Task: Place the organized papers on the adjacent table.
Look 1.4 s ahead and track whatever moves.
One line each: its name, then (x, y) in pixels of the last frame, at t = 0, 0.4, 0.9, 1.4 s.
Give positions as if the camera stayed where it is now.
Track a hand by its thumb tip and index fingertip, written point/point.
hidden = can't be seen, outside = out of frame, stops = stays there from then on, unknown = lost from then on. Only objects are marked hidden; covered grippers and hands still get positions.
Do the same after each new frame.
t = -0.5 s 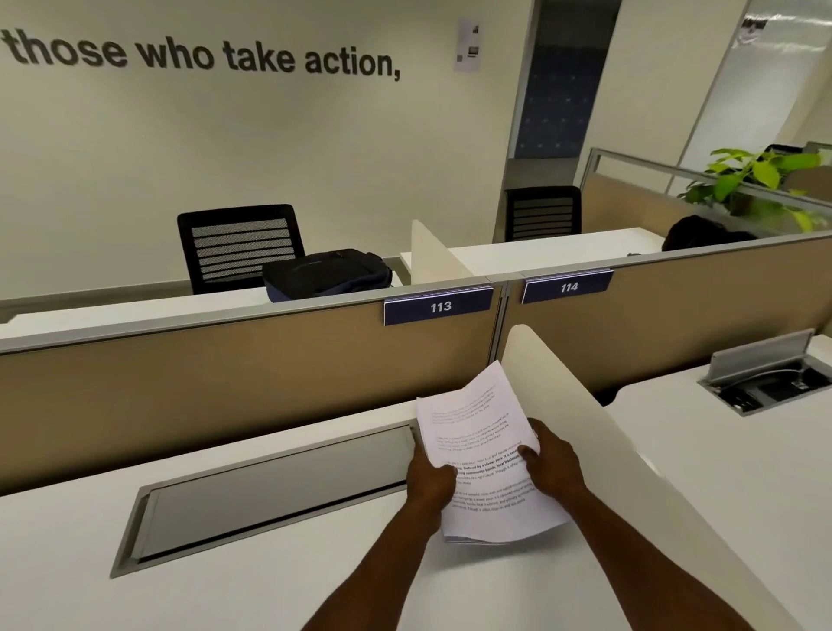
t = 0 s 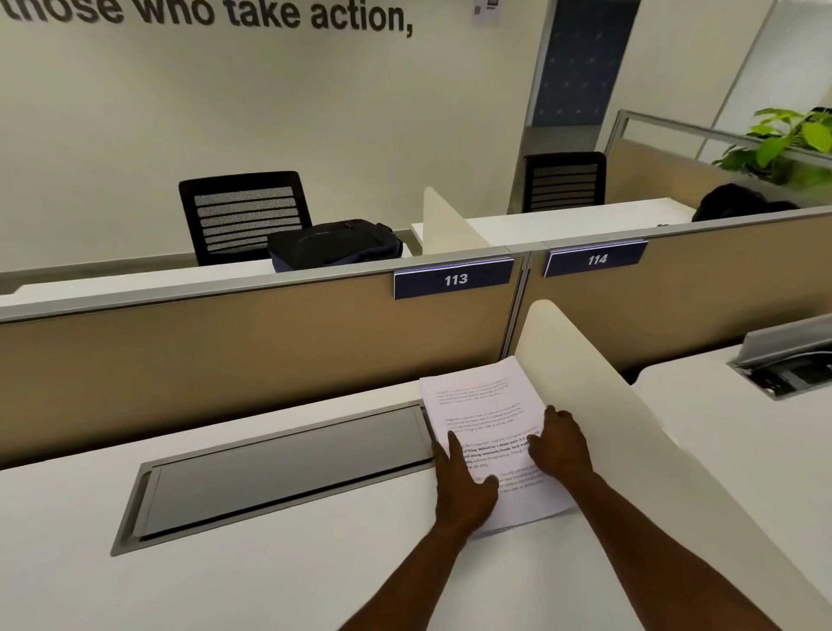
left hand: (497, 475)/(454, 423) (504, 487)/(453, 435) (502, 493)/(450, 443) (474, 460)/(427, 410)
right hand: (529, 438)/(543, 423) (523, 439)/(537, 401) (523, 453)/(534, 425) (505, 436)/(524, 403)

